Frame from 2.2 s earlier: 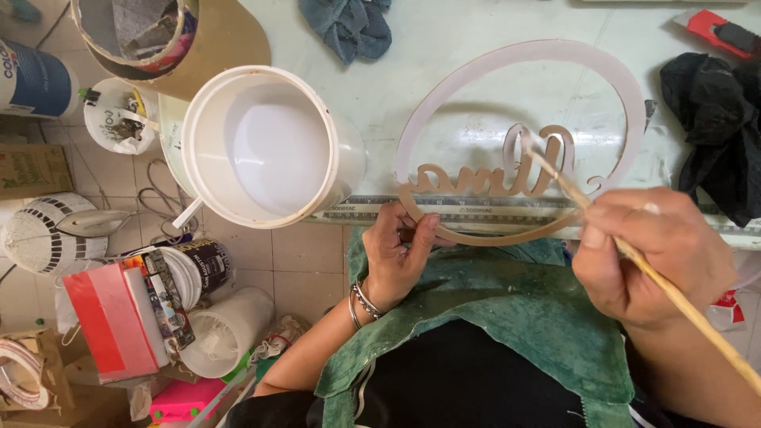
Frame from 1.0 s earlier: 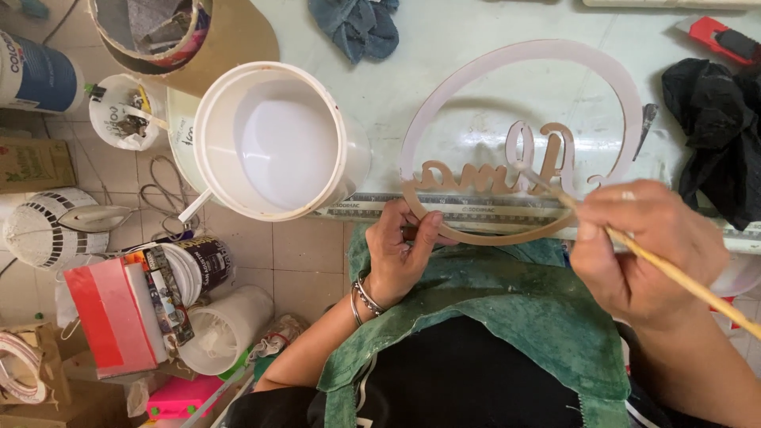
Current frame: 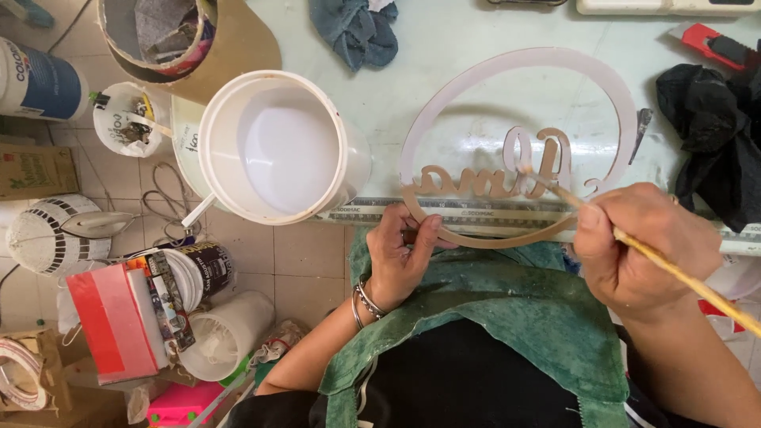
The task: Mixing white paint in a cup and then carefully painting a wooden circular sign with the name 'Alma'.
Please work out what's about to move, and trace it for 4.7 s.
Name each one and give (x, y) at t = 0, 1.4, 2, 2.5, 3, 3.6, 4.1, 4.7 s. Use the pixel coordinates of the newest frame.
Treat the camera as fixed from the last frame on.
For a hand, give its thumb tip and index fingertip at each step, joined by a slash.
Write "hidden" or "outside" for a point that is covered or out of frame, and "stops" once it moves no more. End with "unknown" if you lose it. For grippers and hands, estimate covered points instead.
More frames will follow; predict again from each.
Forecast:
long wooden paintbrush: (644, 250) (649, 159) (648, 198) (649, 232) (665, 186) (579, 73) (650, 197) (661, 286)
right hand: (592, 202)/(596, 241) (635, 139)/(632, 147) (604, 181)/(613, 183) (604, 201)/(601, 225) (609, 166)/(617, 166) (547, 80)/(570, 95) (635, 172)/(621, 189) (618, 242)/(586, 242)

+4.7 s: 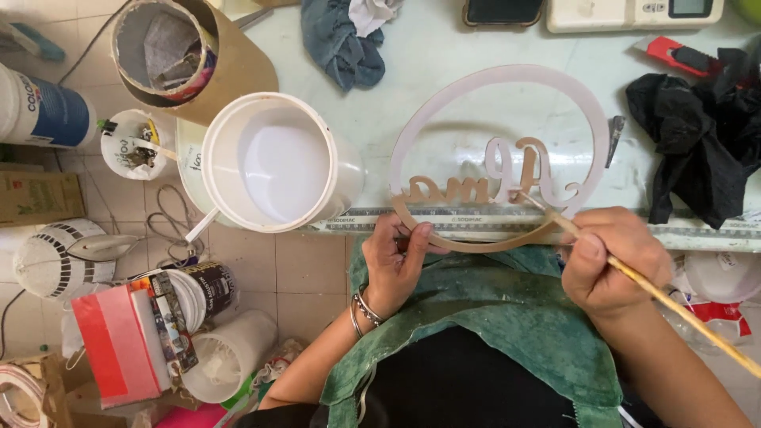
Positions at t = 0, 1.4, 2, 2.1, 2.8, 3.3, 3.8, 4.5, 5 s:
long wooden paintbrush: (636, 278) (623, 304) (643, 270) (630, 278) (651, 262) (604, 136) (624, 261) (643, 228) (629, 197)
right hand: (592, 237)/(567, 241) (586, 267)/(591, 281) (593, 222)/(586, 229) (584, 227)/(582, 222) (607, 214)/(594, 233) (539, 156)/(555, 170) (592, 218)/(582, 217) (622, 208)/(598, 208) (623, 184)/(598, 187)

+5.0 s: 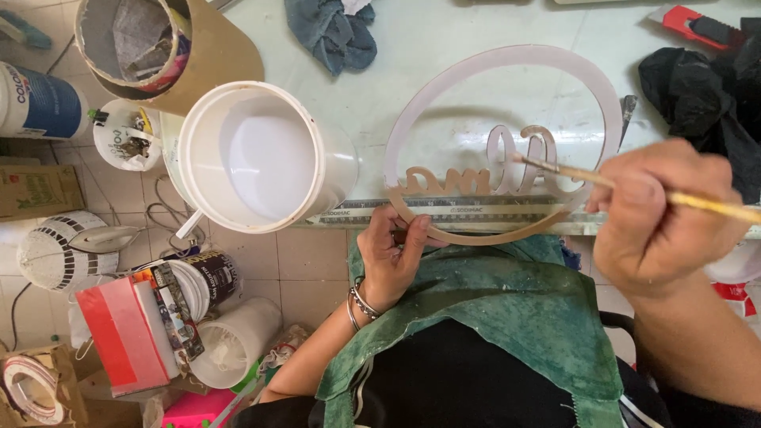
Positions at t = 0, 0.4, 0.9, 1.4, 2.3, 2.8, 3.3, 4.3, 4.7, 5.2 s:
round wooden 'Alma' sign: (503, 145) (496, 145) (498, 146) (503, 144) (500, 144) (489, 160) (448, 183) (497, 150) (500, 148) (503, 146)
long wooden paintbrush: (642, 190) (591, 82) (617, 104) (625, 214) (656, 191) (525, 96) (324, 156) (687, 187) (673, 213) (658, 254)
left hand: (424, 221)/(413, 229) (422, 223)/(412, 229) (423, 221)/(411, 230) (424, 220)/(413, 230) (423, 220)/(414, 228) (419, 224)/(414, 222) (407, 234)/(397, 232) (421, 223)/(411, 230) (425, 221)/(413, 226) (428, 221)/(416, 223)
right hand: (637, 177)/(608, 178) (527, 103)/(544, 116) (577, 92)/(566, 108) (578, 188)/(567, 190) (643, 172)/(646, 174) (517, 257)/(542, 113) (268, 130)/(257, 141) (675, 175)/(646, 182) (618, 177)/(611, 174) (594, 186)/(590, 206)

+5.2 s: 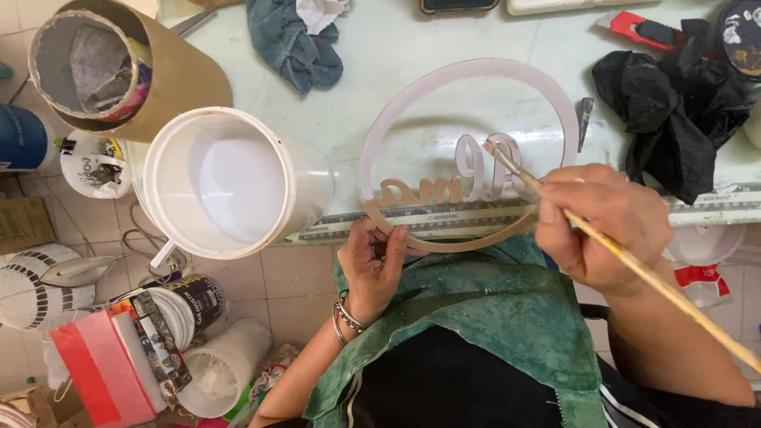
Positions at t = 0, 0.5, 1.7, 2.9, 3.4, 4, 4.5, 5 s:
long wooden paintbrush: (618, 251) (624, 242) (623, 228) (627, 263) (617, 280) (636, 212) (624, 226) (625, 228)
right hand: (555, 190)/(553, 209) (561, 188)/(565, 181) (567, 195)/(558, 197) (574, 230)/(570, 247) (558, 243)/(558, 250) (574, 185)/(578, 210) (559, 183)/(558, 206) (557, 182)/(553, 179)

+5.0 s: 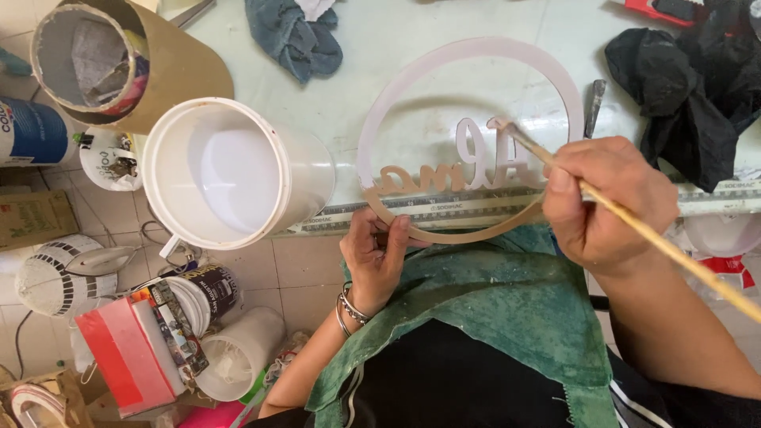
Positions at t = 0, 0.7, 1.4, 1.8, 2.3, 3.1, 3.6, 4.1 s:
long wooden paintbrush: (630, 219) (639, 231) (573, 95) (538, 78) (620, 111) (663, 231) (654, 250) (672, 248)
right hand: (559, 170)/(556, 167) (589, 200)/(588, 207) (535, 106)/(557, 114) (513, 95)/(543, 101) (556, 124)/(564, 142) (628, 208)/(615, 231) (605, 225)/(589, 225) (626, 219)/(618, 215)

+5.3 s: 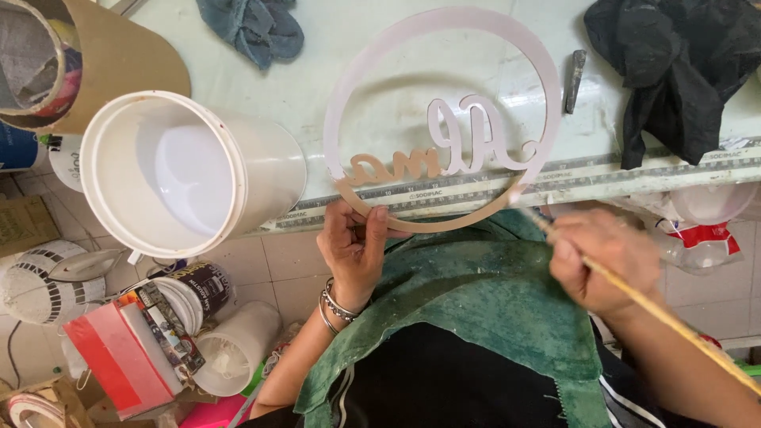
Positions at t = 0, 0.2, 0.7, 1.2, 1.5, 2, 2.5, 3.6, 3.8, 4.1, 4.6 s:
round wooden 'Alma' sign: (444, 120) (444, 119) (445, 121) (413, 146) (382, 180) (379, 196) (419, 138) (403, 138) (409, 136) (407, 139) (416, 138)
long wooden paintbrush: (636, 296) (647, 254) (597, 266) (524, 169) (233, 182) (179, 196) (550, 124) (436, 263) (433, 269) (430, 267) (434, 235)
left hand: (381, 212)/(370, 218) (381, 213)/(371, 220) (376, 217)/(371, 223) (363, 227)/(358, 232) (356, 231)/(350, 231) (356, 235)/(350, 221) (365, 224)/(358, 226) (358, 223)/(352, 229) (361, 223)/(353, 230) stops
right hand: (562, 242)/(549, 250) (574, 223)/(553, 233) (556, 241)/(542, 248) (552, 227)/(531, 184) (209, 188)/(204, 175) (135, 194)/(125, 183) (581, 165)/(563, 158) (395, 231)/(391, 232) (395, 232)/(389, 231) (388, 229)/(384, 228) (385, 224)/(379, 223)

